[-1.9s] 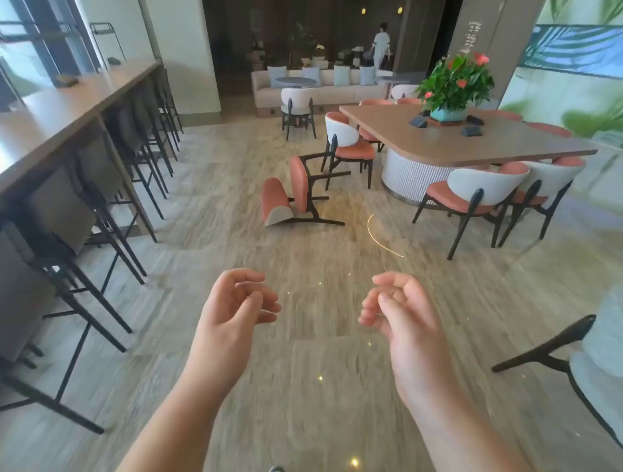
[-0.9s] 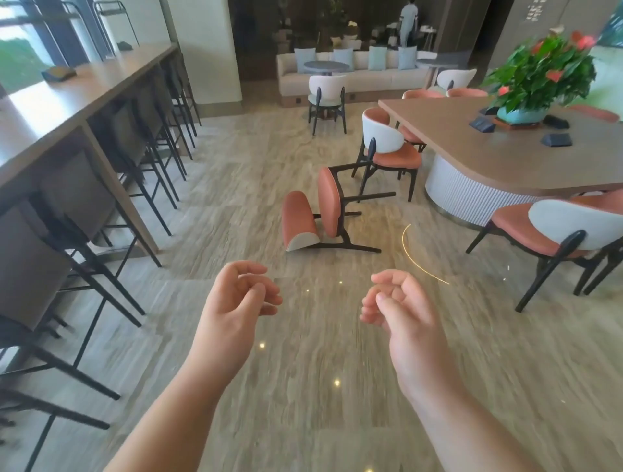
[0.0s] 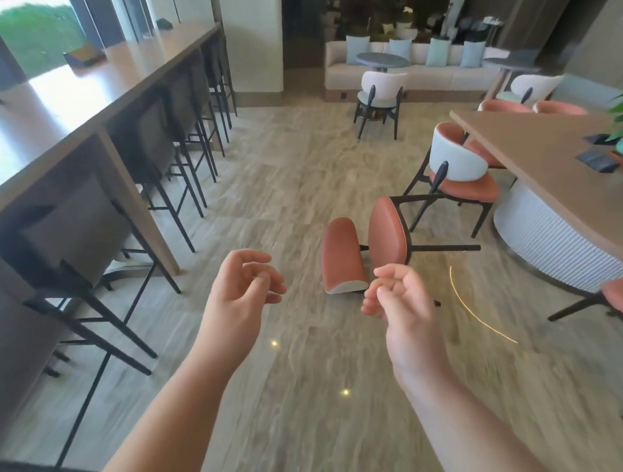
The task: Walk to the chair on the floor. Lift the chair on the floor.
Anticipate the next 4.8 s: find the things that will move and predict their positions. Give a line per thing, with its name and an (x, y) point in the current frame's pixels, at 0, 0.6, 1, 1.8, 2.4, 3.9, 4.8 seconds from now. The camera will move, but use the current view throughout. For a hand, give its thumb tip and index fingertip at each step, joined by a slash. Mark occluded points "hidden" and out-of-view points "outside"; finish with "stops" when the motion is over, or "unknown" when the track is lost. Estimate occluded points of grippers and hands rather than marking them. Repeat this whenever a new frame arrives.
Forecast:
orange and white chair: (380, 245) (380, 245) (380, 245) (380, 245) (380, 245) (364, 270) (433, 225)
left hand: (255, 279)/(267, 264) (270, 160)/(277, 152) (264, 136)/(270, 130) (304, 109)/(309, 105) (335, 139)/(340, 138) (325, 246)/(329, 245) (399, 181)/(395, 184)
right hand: (381, 291)/(372, 278) (340, 170)/(335, 163) (325, 141)/(321, 136) (335, 119)/(335, 114) (348, 164)/(351, 158) (328, 281)/(332, 288) (414, 220)/(416, 227)

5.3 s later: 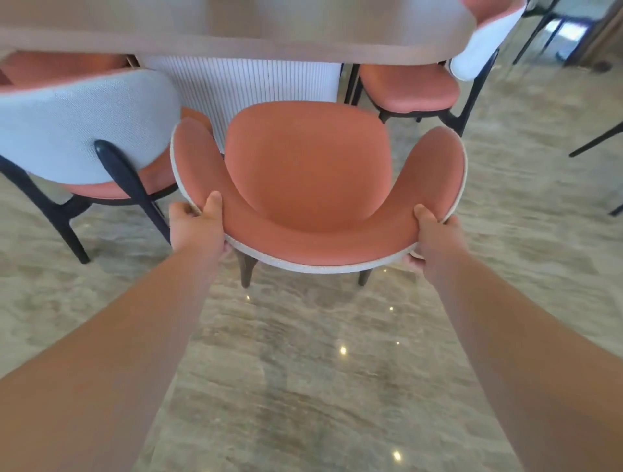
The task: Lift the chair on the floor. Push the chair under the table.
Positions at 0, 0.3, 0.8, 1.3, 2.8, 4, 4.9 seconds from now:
orange and white chair: (311, 195) (311, 188) (310, 176) (311, 159) stops
left hand: (213, 190)/(203, 207) (214, 175)/(206, 192) (222, 145)/(212, 161) (229, 117)/(219, 134) (267, 104)/(264, 128) (277, 107)/(269, 120) (286, 101)/(279, 114)
right hand: (415, 206)/(422, 214) (413, 192)/(418, 203) (405, 161)/(414, 172) (394, 130)/(402, 141) (373, 108)/(373, 128) (358, 105)/(364, 121) (360, 100)/(365, 111)

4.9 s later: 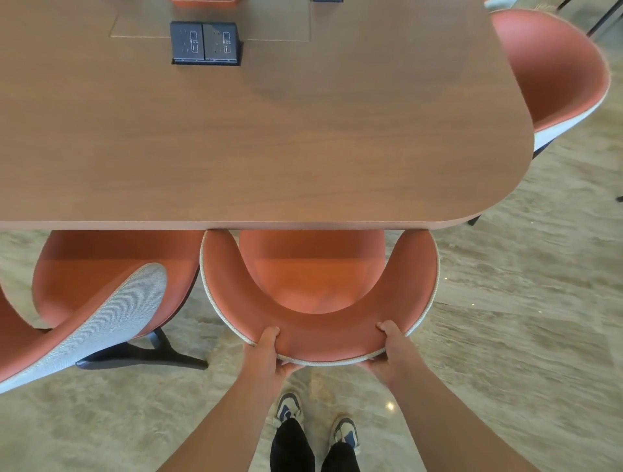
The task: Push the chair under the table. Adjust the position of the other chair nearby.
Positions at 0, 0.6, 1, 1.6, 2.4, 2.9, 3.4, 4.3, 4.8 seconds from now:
orange and white chair: (97, 302) (97, 302) (97, 302) (97, 302) (97, 302) (97, 302) (97, 302) (82, 309) (98, 301)
left hand: (282, 331)/(275, 327) (284, 323)/(279, 327) (274, 317)/(263, 323) (270, 331)/(267, 326) (40, 420)/(53, 412) outside outside outside outside
right hand: (370, 328)/(376, 325) (366, 321)/(369, 321) (367, 320)/(374, 323) (365, 332)/(369, 332) (216, 396)/(231, 378) outside outside (32, 345)/(64, 338) (74, 322)/(103, 318)

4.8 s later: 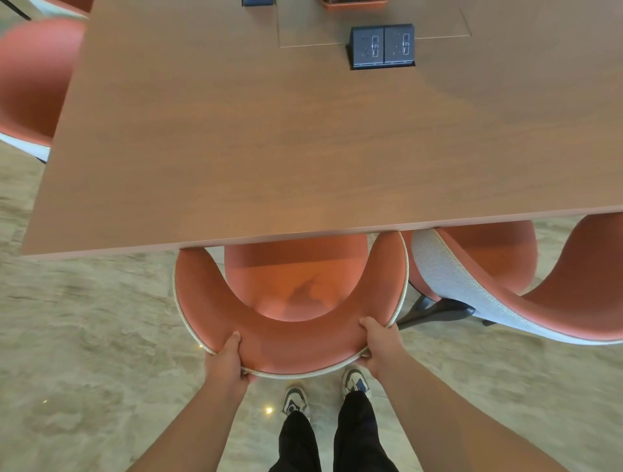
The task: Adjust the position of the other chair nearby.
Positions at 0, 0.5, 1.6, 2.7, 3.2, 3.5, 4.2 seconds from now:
orange and white chair: (506, 279) (506, 279) (506, 279) (506, 279) (506, 283) (507, 283) (492, 285)
orange and white chair: (294, 304) (296, 302) (282, 297) stops
left hand: (244, 335)/(237, 335) (242, 330)/(236, 333) (420, 335)/(387, 292) (515, 298)/(482, 304) (506, 278)/(467, 288) (501, 281)/(469, 285) (477, 296)/(460, 293)
right hand: (360, 322)/(370, 317) (356, 317)/(366, 318) (514, 320)/(512, 286) outside outside outside outside

